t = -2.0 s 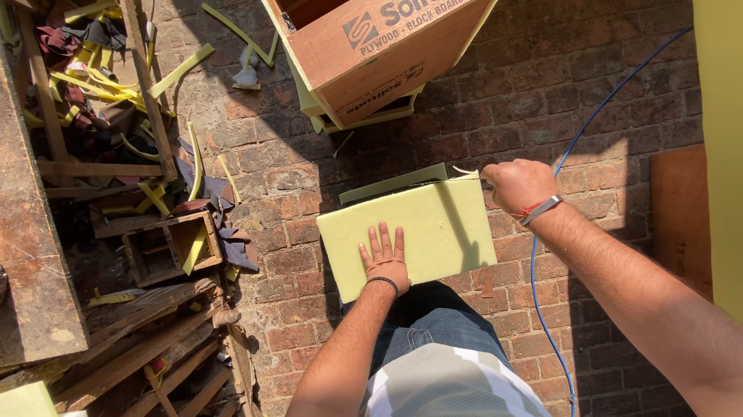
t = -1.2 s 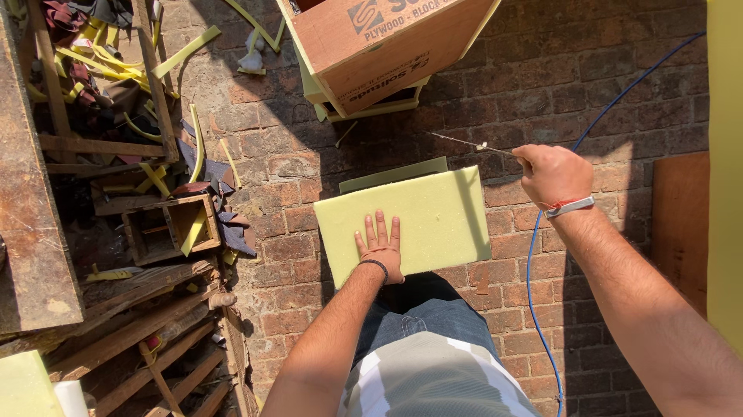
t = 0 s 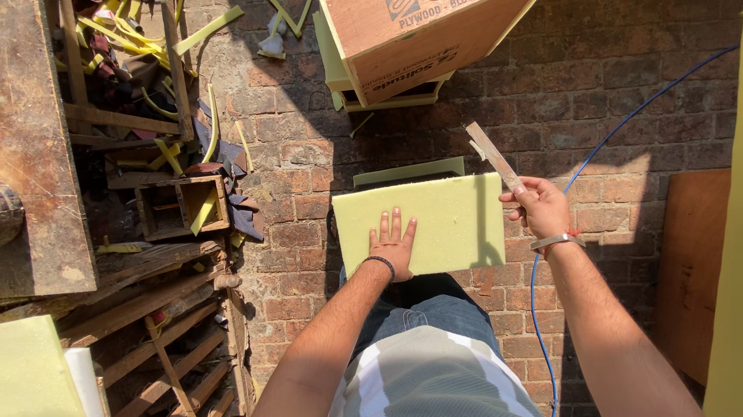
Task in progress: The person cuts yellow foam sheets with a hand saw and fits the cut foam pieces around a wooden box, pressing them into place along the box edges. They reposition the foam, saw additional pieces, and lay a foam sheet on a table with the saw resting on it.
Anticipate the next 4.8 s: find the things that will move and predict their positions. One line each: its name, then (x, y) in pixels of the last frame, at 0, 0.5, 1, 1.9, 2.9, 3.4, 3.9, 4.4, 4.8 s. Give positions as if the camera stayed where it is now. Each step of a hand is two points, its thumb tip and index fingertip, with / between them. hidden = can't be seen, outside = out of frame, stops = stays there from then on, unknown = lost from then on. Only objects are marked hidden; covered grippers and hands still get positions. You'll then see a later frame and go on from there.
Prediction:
hand saw blade: (496, 160) (477, 166) (419, 182) (375, 218) (394, 212) (406, 208) (416, 214) (432, 208) (416, 209)
foam-topped plywood box marked Hanger: (418, 225) (419, 226) (417, 243) stops
left hand: (405, 279)/(413, 218) (407, 253)/(411, 221) (399, 229)/(391, 220) (387, 252)/(391, 251) stops
right hand: (517, 189)/(517, 179) (512, 189)/(507, 181) (461, 199)/(462, 194) (424, 227)/(411, 223) (434, 225)/(429, 225) (449, 222)/(436, 216) (464, 229)/(451, 221) (476, 225)/(465, 219) (451, 222)/(443, 219)

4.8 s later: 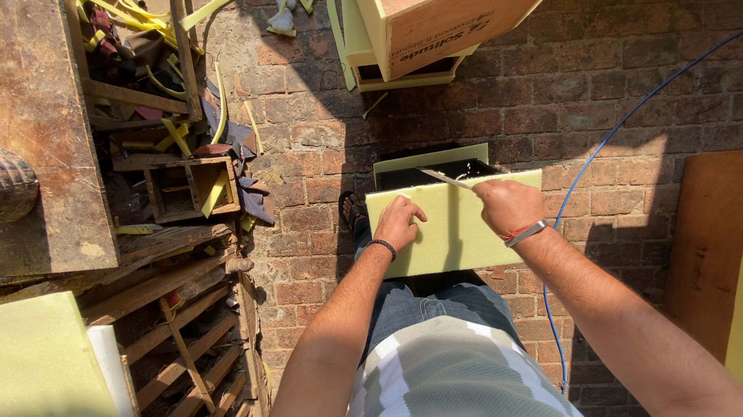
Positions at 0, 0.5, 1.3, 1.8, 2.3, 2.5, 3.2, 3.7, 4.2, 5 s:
hand saw blade: (449, 180) (489, 161) (514, 141) (498, 184) (545, 207) (558, 226) (643, 238) (700, 230) outside outside
foam-topped plywood box marked Hanger: (449, 214) (450, 213) (445, 170) (453, 186) (668, 68) stops
left hand: (410, 225)/(421, 220) (411, 236)/(426, 219) (398, 231)/(403, 196) (376, 208)/(387, 174) (378, 204)/(379, 187) (401, 204)/(404, 187) (461, 187)/(463, 170) (515, 159)/(516, 146) (567, 89)/(563, 84) (486, 51)/(480, 49)
right hand: (488, 192)/(477, 190) (529, 174)/(522, 166) (516, 197)/(512, 189) (478, 228)/(475, 225) (516, 251)/(514, 248) (526, 271)/(525, 268) (594, 283)/(593, 279) (653, 270)/(652, 266) (739, 152)/(735, 148) outside

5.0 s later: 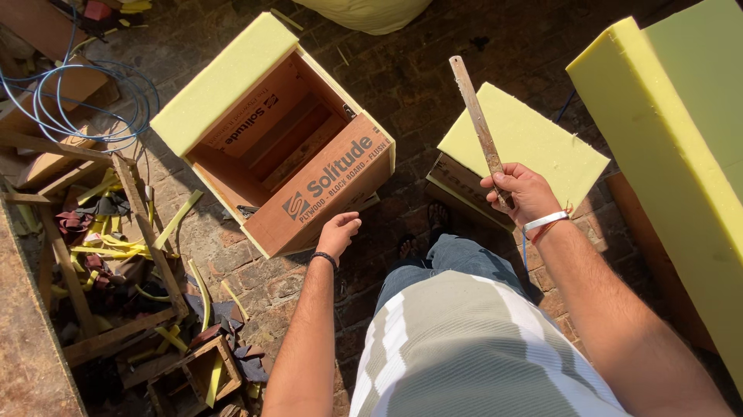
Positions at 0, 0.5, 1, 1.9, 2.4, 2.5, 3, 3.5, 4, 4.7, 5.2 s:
hand saw blade: (481, 131) (403, 101) (333, 97) (340, 126) (226, 154) (197, 188) (83, 298) outside (12, 394) stops
open plywood box marked Solitude: (279, 141) (279, 141) (268, 122) (257, 120) (253, 132) stops
crusty glue pot: outside outside outside outside outside outside outside outside outside (43, 316) (163, 244)
wooden glue stick: hidden hidden hidden outside outside outside outside outside outside outside (173, 251)
left hand: (359, 220)/(358, 215) (316, 211)/(321, 216) (266, 233)/(256, 242) (226, 229)/(223, 221) (173, 264)/(182, 258) (148, 301)/(158, 290) outside outside outside outside/(15, 377) (98, 278)/(126, 295)
right hand: (498, 173)/(494, 173) (427, 145)/(424, 140) (354, 123)/(353, 118) (351, 149)/(351, 146) (240, 167)/(243, 164) (215, 189)/(216, 187) (89, 295)/(96, 291) outside outside outside (210, 255)/(203, 259)

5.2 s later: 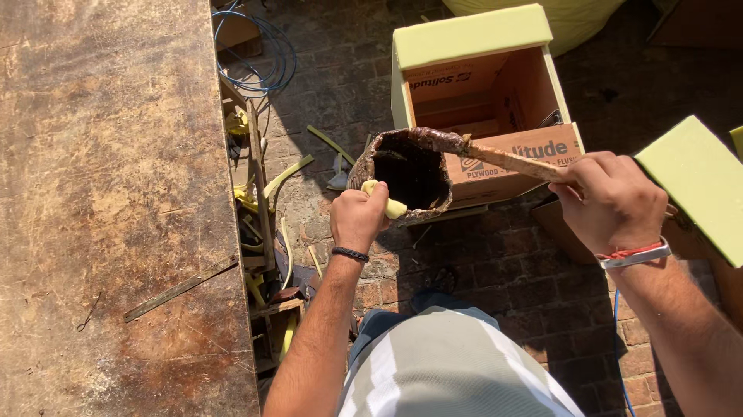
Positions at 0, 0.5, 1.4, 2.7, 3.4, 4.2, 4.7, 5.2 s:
crusty glue pot: (402, 177) (436, 169) (457, 161) (445, 164) (369, 176) (381, 181) (406, 177) (411, 172)
wooden glue stick: (528, 167) (524, 198) (596, 187) (543, 192) (492, 204) (514, 215) (597, 208) (601, 192)
left hand: (383, 183)/(384, 210) (415, 171)/(411, 200) (434, 164)/(426, 196) (422, 174)/(420, 195) (349, 186)/(356, 209) (359, 192)/(363, 214) (383, 186)/(384, 210) (387, 179)/(387, 203)
right hand: (558, 181)/(568, 179) (548, 227)/(551, 225) (601, 222)/(602, 224) (570, 215)/(573, 216) (505, 213)/(507, 210) (532, 228)/(536, 227) (595, 236)/(601, 235) (599, 226)/(606, 223)

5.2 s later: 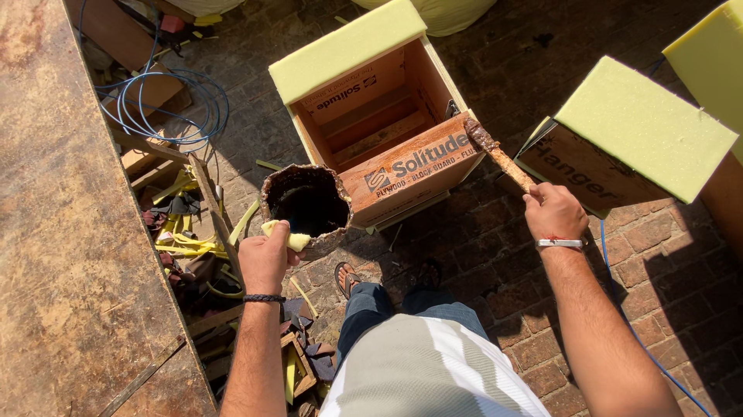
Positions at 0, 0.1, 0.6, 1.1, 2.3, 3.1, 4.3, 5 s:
crusty glue pot: (306, 208) (301, 211) (275, 221) (287, 217) (252, 245) outside outside outside
wooden glue stick: (511, 168) (482, 172) (386, 200) (426, 206) (333, 210) outside stops
left hand: (284, 222)/(294, 245) (278, 225)/(290, 245) (255, 237)/(270, 255) (269, 234)/(282, 253) (240, 261)/(258, 280) outside/(119, 412) outside outside
right hand: (527, 198)/(533, 193) (500, 197)/(506, 194) (403, 205)/(404, 207) (450, 222)/(455, 219) (349, 214)/(354, 207) (235, 328)/(237, 316) outside outside

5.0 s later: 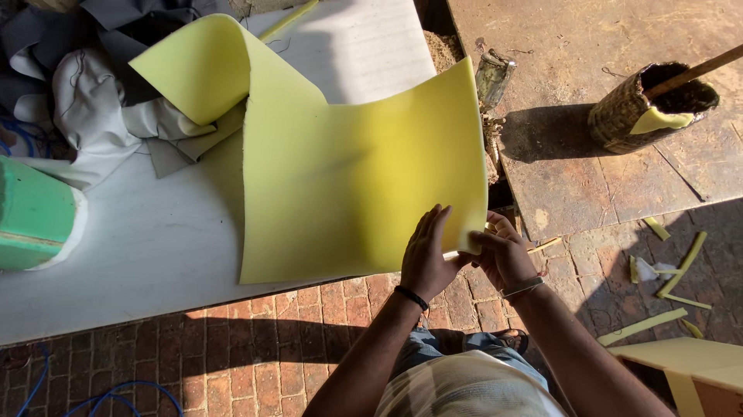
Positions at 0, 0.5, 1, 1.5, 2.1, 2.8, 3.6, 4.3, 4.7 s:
large yellow foam sheet: (348, 180) (392, 286) outside outside outside outside outside outside outside
left hand: (472, 255)/(448, 206) (570, 380)/(576, 371) outside outside outside outside outside outside outside
right hand: (476, 230)/(478, 212) (583, 355)/(579, 334) outside outside outside outside outside outside outside

